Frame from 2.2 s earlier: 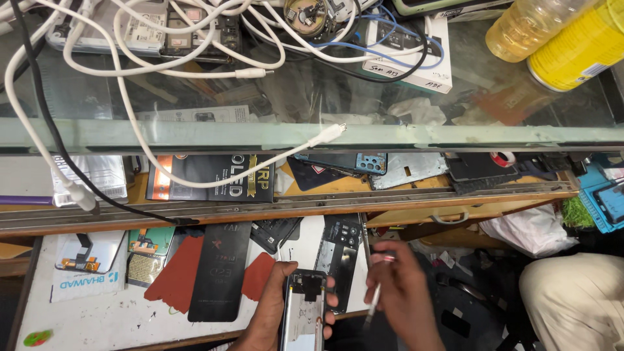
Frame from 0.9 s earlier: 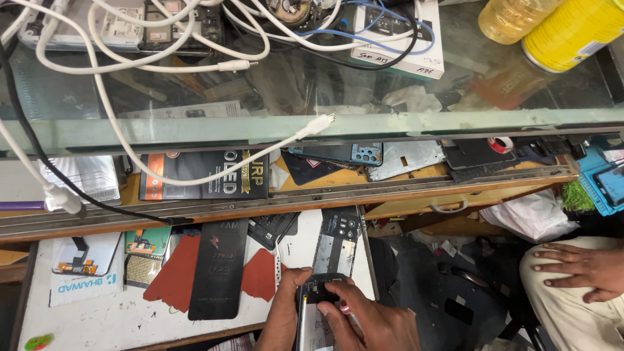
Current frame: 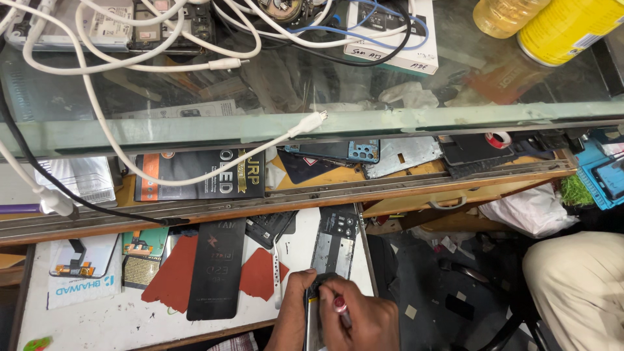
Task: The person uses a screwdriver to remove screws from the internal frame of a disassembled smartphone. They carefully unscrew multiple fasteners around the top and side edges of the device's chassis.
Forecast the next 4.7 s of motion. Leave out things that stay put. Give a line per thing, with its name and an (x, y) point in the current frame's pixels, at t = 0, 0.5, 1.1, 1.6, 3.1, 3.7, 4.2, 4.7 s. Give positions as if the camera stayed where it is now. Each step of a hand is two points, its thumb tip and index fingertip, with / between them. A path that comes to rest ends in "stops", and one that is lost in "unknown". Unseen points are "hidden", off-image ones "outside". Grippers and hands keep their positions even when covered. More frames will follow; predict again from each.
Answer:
silver precision screwdriver with red cap: (342, 311) (346, 314) (358, 296) (348, 302) (369, 296) (366, 300) (336, 290) (355, 269)
small black phone cover plate: hidden hidden (323, 281) (320, 280) (297, 238) stops
left hand: (306, 268)/(329, 279) (309, 270)/(332, 279) (302, 274)/(319, 274) (297, 272)/(313, 273) (279, 265)/(335, 282) (284, 269)/(336, 280) (280, 265)/(311, 278) (295, 259)/(334, 281)
right hand: (324, 291)/(328, 285) (325, 296)/(329, 294) (342, 277)/(340, 282) (328, 290)/(330, 293) (364, 285)/(387, 279) (358, 288)/(384, 286) (335, 293)/(349, 286) (352, 269)/(369, 260)

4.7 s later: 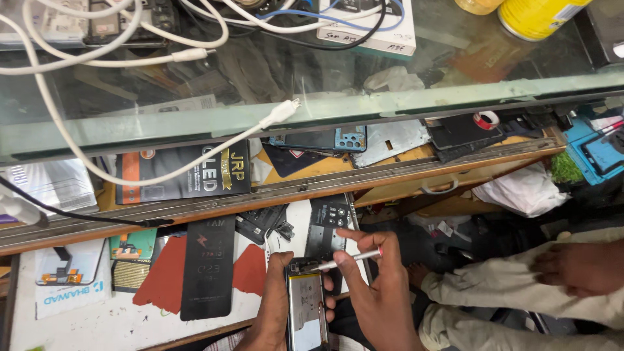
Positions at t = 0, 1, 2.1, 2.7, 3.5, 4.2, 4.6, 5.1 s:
opened smartphone with exposed battery: (306, 306) (317, 305) (327, 297) (324, 296) (317, 295) (314, 298) (316, 297) (318, 304)
silver precision screwdriver with red cap: (343, 260) (357, 255) (349, 261) (346, 256) (345, 264) (346, 264) (348, 265) (346, 270)
left hand: (285, 253)/(326, 273) (301, 247)/(332, 268) (325, 242)/(345, 264) (322, 241)/(341, 265) (314, 244)/(333, 267) (317, 246)/(333, 266) (315, 243)/(330, 268) (321, 247)/(339, 271)
right hand: (340, 260)/(357, 250) (365, 244)/(371, 238) (329, 265)/(335, 266) (327, 269)/(334, 265) (323, 267)/(326, 267) (325, 267)/(328, 266) (326, 265)/(327, 261) (329, 271)/(333, 270)

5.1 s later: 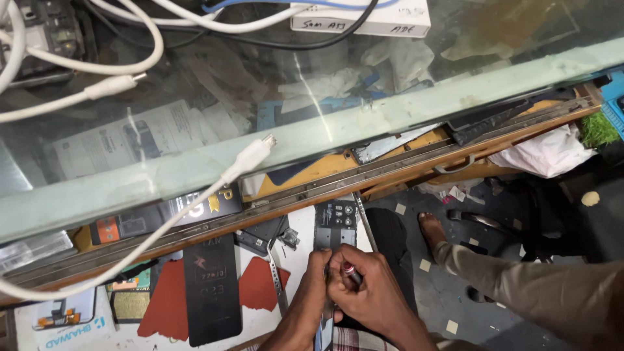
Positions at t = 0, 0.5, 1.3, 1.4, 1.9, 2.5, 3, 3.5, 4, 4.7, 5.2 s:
opened smartphone with exposed battery: (327, 312) (327, 316) (325, 325) (324, 328) (326, 325) (322, 329) stops
silver precision screwdriver with red cap: (353, 276) (359, 287) (362, 293) (361, 293) (379, 282) (350, 299) (349, 298) (366, 287) (365, 292) (360, 292) (355, 293)
left hand: (324, 251)/(346, 273) (313, 254)/(343, 273) (319, 265)/(337, 276) (319, 265)/(338, 277) (310, 260)/(345, 281) (316, 270)/(338, 286) (317, 268)/(343, 289) (297, 263)/(351, 283) (298, 263)/(351, 284) stops
right hand: (335, 279)/(339, 278) (338, 282)/(334, 274) (336, 298)/(333, 296) (336, 294)/(332, 296) (353, 273)/(349, 271) (327, 302)/(328, 303) (330, 307)/(330, 303) (371, 284)/(381, 272) (368, 290)/(376, 279) (360, 296)/(370, 276) (354, 299)/(366, 273)

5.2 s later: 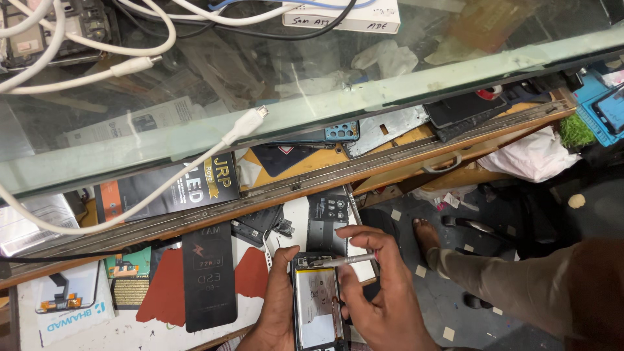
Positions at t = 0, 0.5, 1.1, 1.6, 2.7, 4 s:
opened smartphone with exposed battery: (317, 303) (317, 304) (317, 305) (316, 308) (314, 309) (231, 327)
silver precision screwdriver with red cap: (343, 260) (348, 260) (366, 258) (333, 277) (348, 265) (283, 242)
left hand: (293, 244)/(339, 265) (292, 246)/(337, 266) (295, 245)/(335, 264) (302, 248)/(329, 259) (301, 249)/(330, 270) (195, 285)/(261, 287)
right hand: (342, 265)/(353, 243) (347, 266)/(355, 253) (346, 254)/(340, 251) (317, 276)/(320, 271) (330, 265)/(333, 262) (290, 236)/(295, 215)

